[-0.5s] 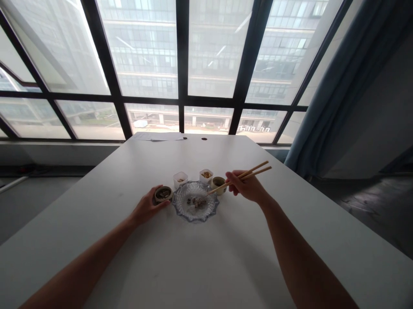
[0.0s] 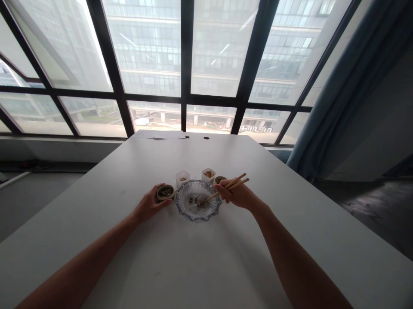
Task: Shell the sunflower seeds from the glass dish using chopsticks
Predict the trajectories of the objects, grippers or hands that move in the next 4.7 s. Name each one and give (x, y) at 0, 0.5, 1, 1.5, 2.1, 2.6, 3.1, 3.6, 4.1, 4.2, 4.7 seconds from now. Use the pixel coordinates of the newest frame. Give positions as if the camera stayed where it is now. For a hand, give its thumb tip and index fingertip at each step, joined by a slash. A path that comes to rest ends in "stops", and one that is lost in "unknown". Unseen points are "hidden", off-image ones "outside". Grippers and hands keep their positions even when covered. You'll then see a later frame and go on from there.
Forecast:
pair of wooden chopsticks: (227, 189) (229, 187) (188, 194) (221, 188) (227, 185) (220, 188) (224, 184) (212, 183) (221, 195) (223, 192) (234, 185)
right hand: (214, 184)/(222, 196) (215, 183)/(220, 194) (174, 192)/(180, 197) (206, 186)/(217, 197) (214, 178)/(218, 190) (206, 185)/(215, 197) (208, 177)/(210, 189) (197, 176)/(199, 188) (205, 188)/(213, 203) (209, 184)/(215, 197) (227, 175)/(224, 186)

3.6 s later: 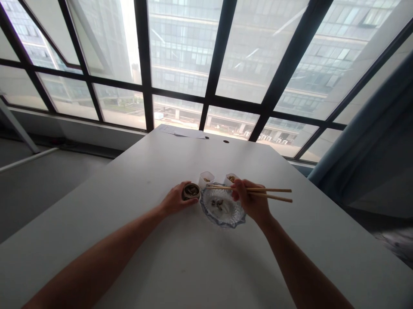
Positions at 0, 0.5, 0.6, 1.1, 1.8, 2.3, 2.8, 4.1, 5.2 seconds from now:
pair of wooden chopsticks: (248, 191) (255, 204) (257, 202) (267, 196) (271, 197) (269, 197) (257, 195) (250, 205) (250, 207)
right hand: (233, 181)/(230, 193) (239, 195)/(243, 211) (243, 191)/(244, 205) (261, 185)/(253, 195) (265, 185)/(253, 194) (267, 182)/(254, 194) (252, 181)/(240, 192) (237, 197)/(238, 211) (236, 198)/(242, 214)

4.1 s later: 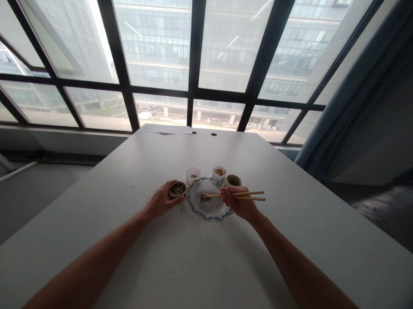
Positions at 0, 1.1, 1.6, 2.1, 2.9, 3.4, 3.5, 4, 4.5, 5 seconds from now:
pair of wooden chopsticks: (234, 196) (234, 197) (231, 201) (236, 192) (233, 192) (268, 175) (268, 174) (278, 174) (265, 177) (272, 175)
left hand: (184, 197)/(178, 181) (184, 197)/(178, 181) (184, 197)/(178, 181) (183, 197)/(177, 181) (179, 188)/(174, 176) (213, 187)/(208, 170) (224, 189)/(221, 171) (234, 193)/(237, 173) (234, 194)/(235, 178) (226, 182)/(229, 172)
right hand: (221, 189)/(224, 203) (220, 191)/(228, 206) (217, 194)/(230, 207) (224, 184)/(227, 198) (223, 186)/(230, 198) (259, 165)/(253, 176) (261, 166)/(259, 178) (267, 165)/(265, 178) (251, 173)/(256, 183) (257, 167)/(255, 180)

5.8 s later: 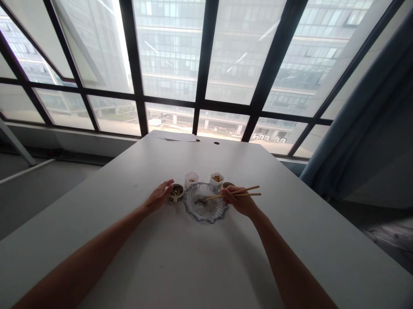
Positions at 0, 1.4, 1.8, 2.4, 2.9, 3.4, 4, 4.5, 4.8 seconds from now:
pair of wooden chopsticks: (234, 194) (232, 195) (234, 198) (219, 188) (215, 195) (227, 198) (223, 215) (239, 193) (220, 211)
left hand: (173, 184)/(175, 180) (182, 203)/(180, 183) stops
right hand: (222, 189)/(225, 200) (221, 189)/(221, 197) (221, 192)/(225, 203) (207, 179)/(206, 190) (201, 191)/(201, 196) (214, 191)/(217, 202) (210, 206)/(211, 209) (234, 182)/(228, 192) (206, 200)/(204, 203)

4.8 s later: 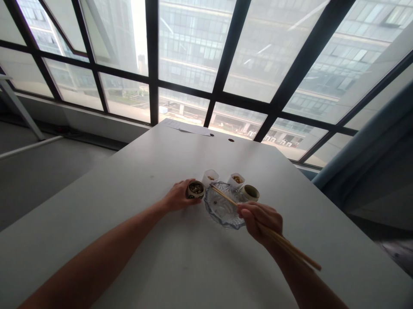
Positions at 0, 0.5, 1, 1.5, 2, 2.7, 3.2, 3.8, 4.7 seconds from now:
pair of wooden chopsticks: (259, 222) (257, 207) (254, 210) (291, 192) (315, 192) (316, 200) (289, 193) (291, 191) (229, 204)
left hand: (200, 201)/(198, 181) (200, 202)/(198, 181) (200, 201)/(197, 181) (218, 187)/(213, 169) (251, 201)/(254, 183) (253, 204)/(262, 183) (253, 203)/(261, 181) (253, 200)/(256, 181) (196, 186)/(192, 175)
right hand: (242, 207)/(236, 209) (242, 197)/(241, 210) (239, 202)/(240, 214) (299, 181)/(282, 190) (335, 182)/(310, 189) (326, 194)/(323, 209) (288, 191)/(288, 202) (298, 184)/(294, 197) (235, 204)/(225, 196)

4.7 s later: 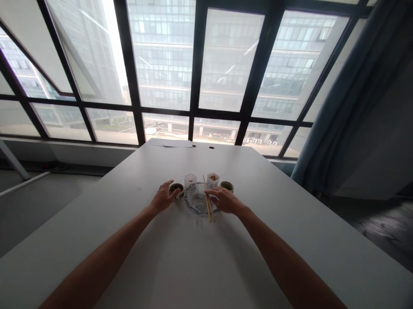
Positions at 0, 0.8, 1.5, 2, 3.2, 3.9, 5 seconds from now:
pair of wooden chopsticks: (208, 200) (291, 206) stops
scalloped glass dish: (203, 199) (203, 199) (242, 220) (286, 213) (298, 210) stops
cream ceramic cup: (226, 187) (226, 187) (226, 187) (226, 187) (232, 182) (268, 182) (268, 182)
left hand: (178, 189)/(175, 181) (181, 196)/(175, 182) stops
right hand: (211, 198)/(203, 193) (218, 196)/(222, 193) (261, 217)/(257, 210) (305, 214)/(303, 209) (229, 184)/(228, 176) (227, 177)/(228, 167) (184, 186)/(179, 173)

